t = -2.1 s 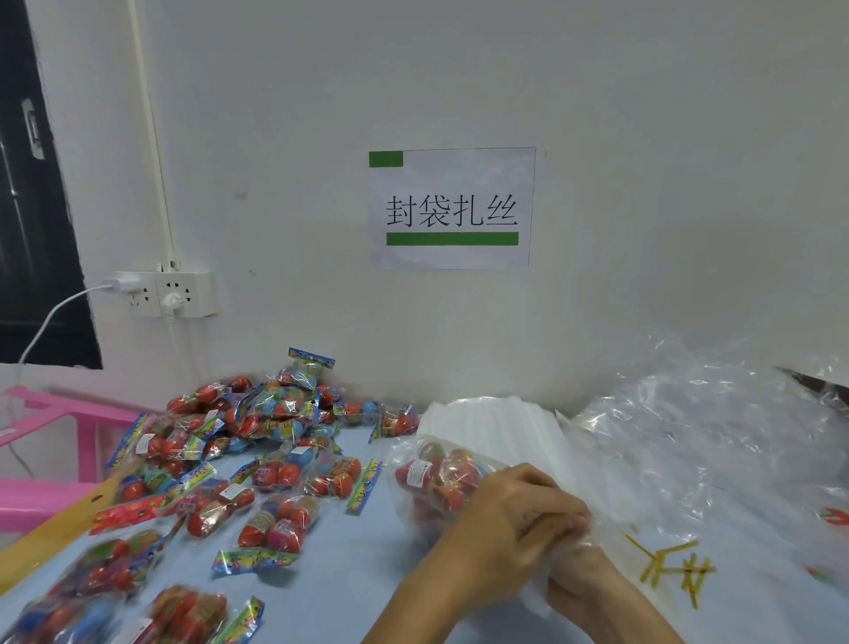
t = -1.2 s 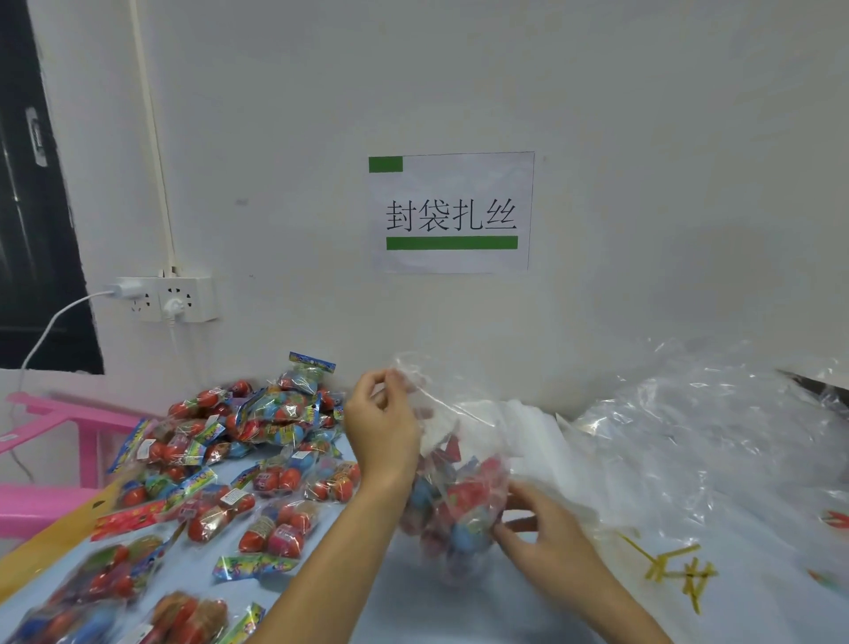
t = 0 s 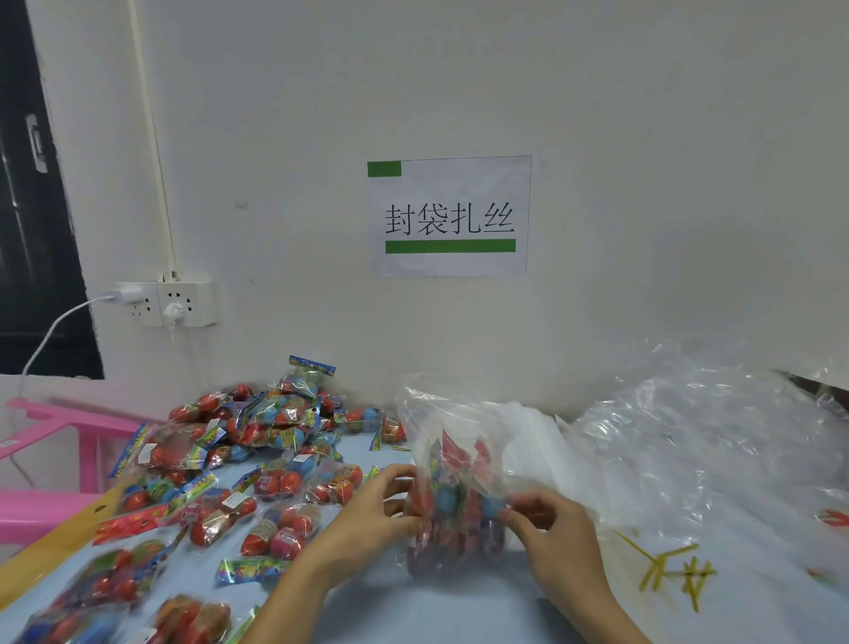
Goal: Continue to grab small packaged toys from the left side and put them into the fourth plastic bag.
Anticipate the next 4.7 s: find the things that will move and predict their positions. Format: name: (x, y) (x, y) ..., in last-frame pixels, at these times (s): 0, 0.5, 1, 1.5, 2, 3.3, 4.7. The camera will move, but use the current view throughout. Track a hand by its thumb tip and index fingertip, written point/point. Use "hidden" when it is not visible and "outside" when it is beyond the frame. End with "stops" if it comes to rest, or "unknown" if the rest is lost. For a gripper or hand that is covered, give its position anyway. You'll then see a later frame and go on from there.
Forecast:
left hand: (424, 528)/(427, 479) (440, 506)/(425, 454) (470, 550)/(447, 479) (469, 552)/(443, 469) (470, 542)/(446, 460) (470, 536)/(439, 454) (473, 542)/(445, 461)
right hand: (499, 517)/(500, 514) (523, 497)/(510, 484) (509, 507)/(496, 507) (558, 459)/(543, 441) (500, 424)/(465, 449) (468, 445)/(454, 474) (510, 439)/(509, 452)

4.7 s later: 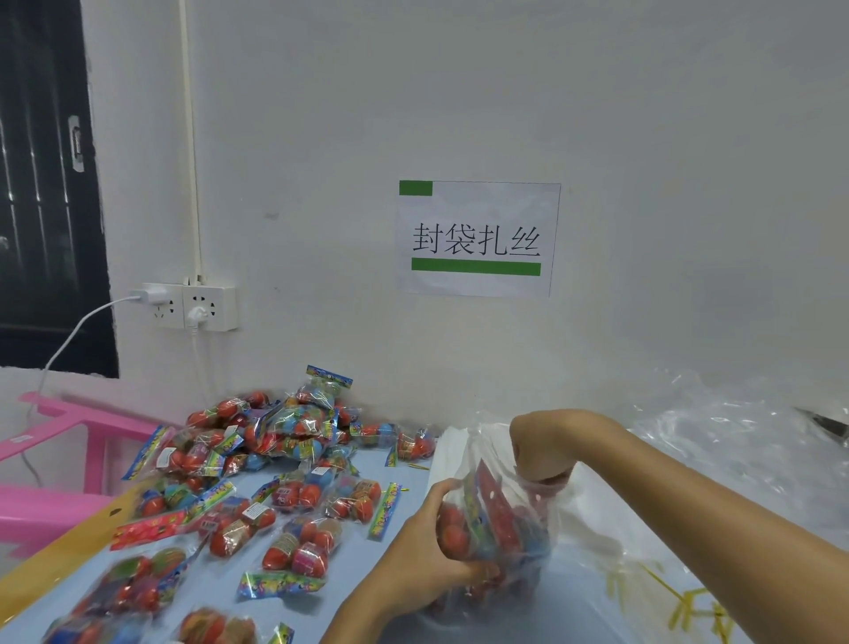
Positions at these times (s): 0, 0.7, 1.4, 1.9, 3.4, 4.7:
clear plastic bag of toys: (496, 531) (495, 531) (493, 535) (489, 534) (492, 544) (532, 561)
left hand: (504, 570)/(474, 483) (500, 569)/(471, 481) (499, 571)/(469, 479) (495, 554)/(467, 483) (509, 528)/(483, 489) (543, 548)/(545, 501)
right hand: (540, 465)/(542, 478) (535, 475)/(523, 495) (495, 478)/(498, 491) (505, 400)/(477, 412) (485, 567)/(482, 509) (509, 512)/(509, 509)

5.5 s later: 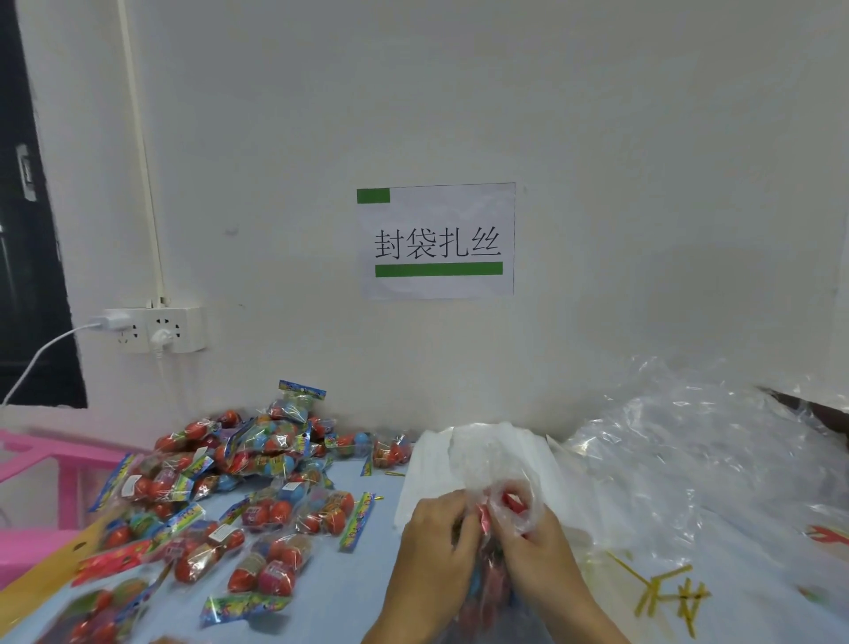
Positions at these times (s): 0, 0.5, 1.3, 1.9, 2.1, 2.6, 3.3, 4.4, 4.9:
clear plastic bag of toys: (487, 558) (491, 553) (474, 565) (473, 572) (463, 576) (464, 579) (470, 576) (492, 558) (494, 562)
left hand: (474, 506)/(487, 531) (515, 560)/(506, 515) (470, 504)/(479, 501) (484, 522)/(488, 509) (452, 499)/(465, 513) (450, 502)/(477, 492) (483, 518)/(503, 481) (482, 531)/(476, 488) (489, 539)/(488, 493)
right hand: (487, 502)/(480, 504) (481, 497)/(479, 542) (477, 508)/(463, 501) (466, 516)/(455, 521) (454, 530)/(449, 548) (450, 559)/(448, 543) (463, 553)/(442, 530) (500, 507)/(481, 526) (486, 499)/(478, 517)

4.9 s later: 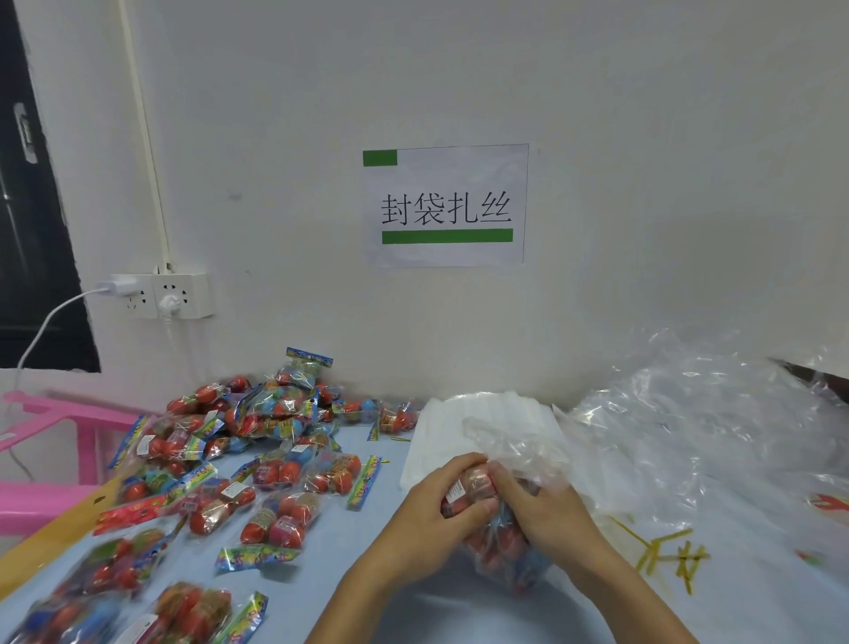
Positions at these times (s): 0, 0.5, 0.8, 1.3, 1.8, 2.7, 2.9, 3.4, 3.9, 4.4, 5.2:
clear plastic bag of toys: (497, 520) (508, 522) (502, 505) (472, 504) (483, 509) (500, 492) (493, 496) (505, 490) (491, 488) (488, 500) (501, 510)
left hand: (493, 499)/(493, 456) (500, 502)/(496, 451) (501, 491)/(463, 433) (476, 456)/(479, 468) (453, 447)/(492, 483) (498, 509)/(490, 460) (468, 464)/(489, 485) (458, 484)/(469, 460) (502, 523)/(481, 461) (467, 503)/(472, 488) (518, 487)/(518, 469)
right hand: (491, 462)/(483, 478) (534, 436)/(510, 471) (547, 443)/(523, 475) (516, 436)/(495, 467) (527, 433)/(495, 467) (543, 429)/(517, 460) (537, 420)/(501, 438) (563, 435)/(524, 434) (543, 424)/(503, 425) (496, 460)/(484, 476) (484, 497)/(475, 502)

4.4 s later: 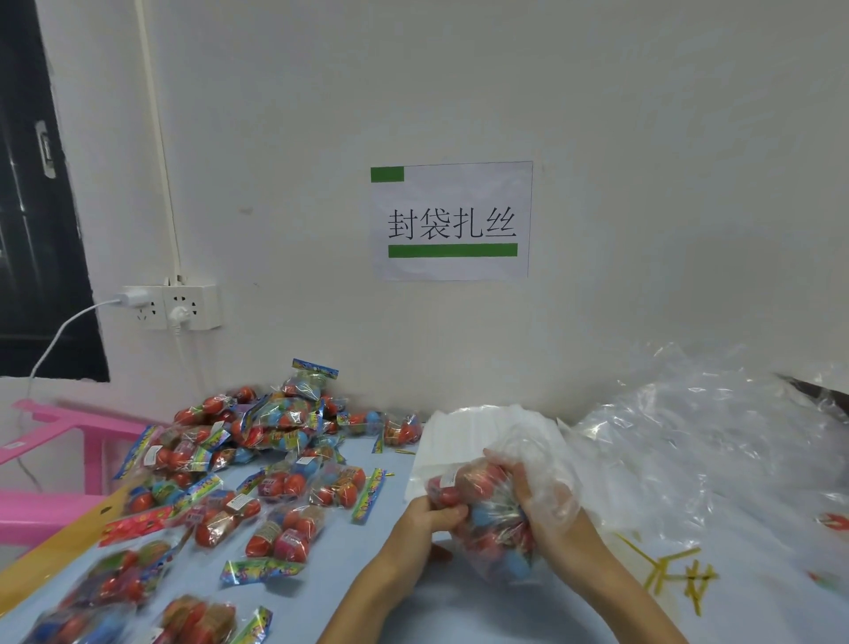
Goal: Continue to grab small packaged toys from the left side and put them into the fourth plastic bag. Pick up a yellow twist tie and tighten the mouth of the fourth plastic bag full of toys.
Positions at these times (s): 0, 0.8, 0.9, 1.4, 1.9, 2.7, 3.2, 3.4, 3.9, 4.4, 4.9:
clear plastic bag of toys: (494, 515) (506, 526) (507, 529) (478, 523) (486, 532) (495, 535) (495, 535) (495, 535) (457, 525) stops
yellow twist tie: (637, 550) (637, 550) (637, 550) (637, 550) (637, 550) (631, 545) (628, 542) (620, 535) (526, 508) (465, 485) (472, 485)
left hand: (472, 518)/(477, 503) (523, 503)/(523, 485) (518, 494)/(513, 498) (468, 463)/(470, 461) (498, 488)/(507, 494) (483, 468)/(491, 495) (480, 470)/(490, 500) (479, 470)/(490, 485) (443, 457)/(451, 486) (452, 456)/(451, 495) (459, 457)/(460, 486)
right hand: (502, 475)/(489, 491) (489, 513)/(481, 518) (489, 515)/(488, 526) (467, 496)/(470, 498) (488, 490)/(478, 499) (642, 559)/(636, 552) (649, 546)/(646, 549) (650, 545)/(645, 544) (541, 513)/(533, 522) (480, 499)/(466, 498) (482, 494)/(478, 504)

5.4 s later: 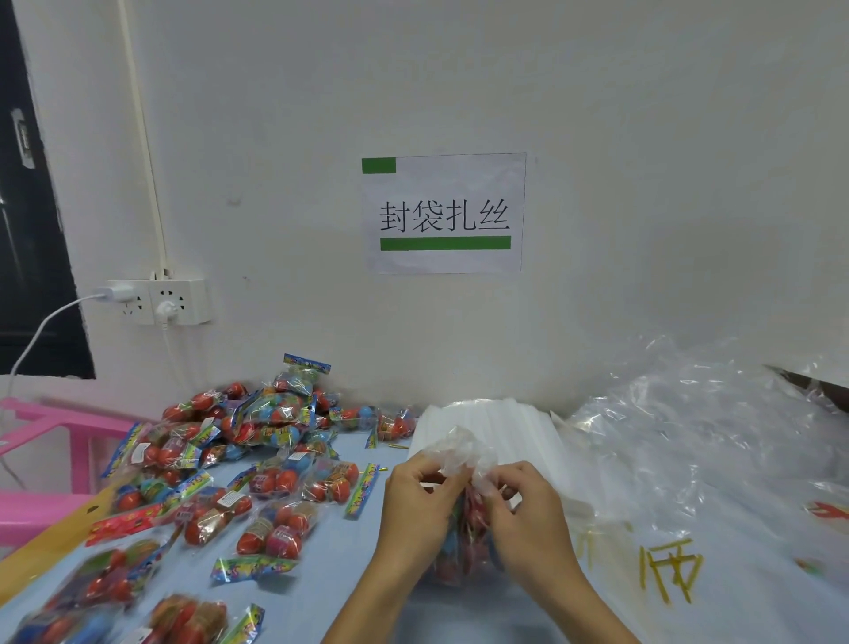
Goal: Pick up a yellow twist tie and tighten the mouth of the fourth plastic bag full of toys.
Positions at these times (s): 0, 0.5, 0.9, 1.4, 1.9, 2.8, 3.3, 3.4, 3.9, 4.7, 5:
left hand: (469, 459)/(477, 468) (470, 456)/(478, 466) (471, 454)/(478, 465) (466, 456)/(472, 463) (463, 455)/(470, 465) (473, 460)/(483, 469) (468, 468)/(479, 477) (466, 469)/(480, 477) (462, 469)/(475, 459) (478, 478)/(479, 480) (473, 475)/(478, 482)
right hand: (475, 480)/(471, 492) (474, 480)/(472, 475) (481, 463)/(477, 454) (482, 475)/(478, 457) (496, 478)/(482, 458) (469, 486)/(468, 469) (460, 480)/(478, 504) (462, 486)/(479, 501) (470, 473)/(467, 483) (479, 469)/(467, 481) (477, 470)/(469, 482)

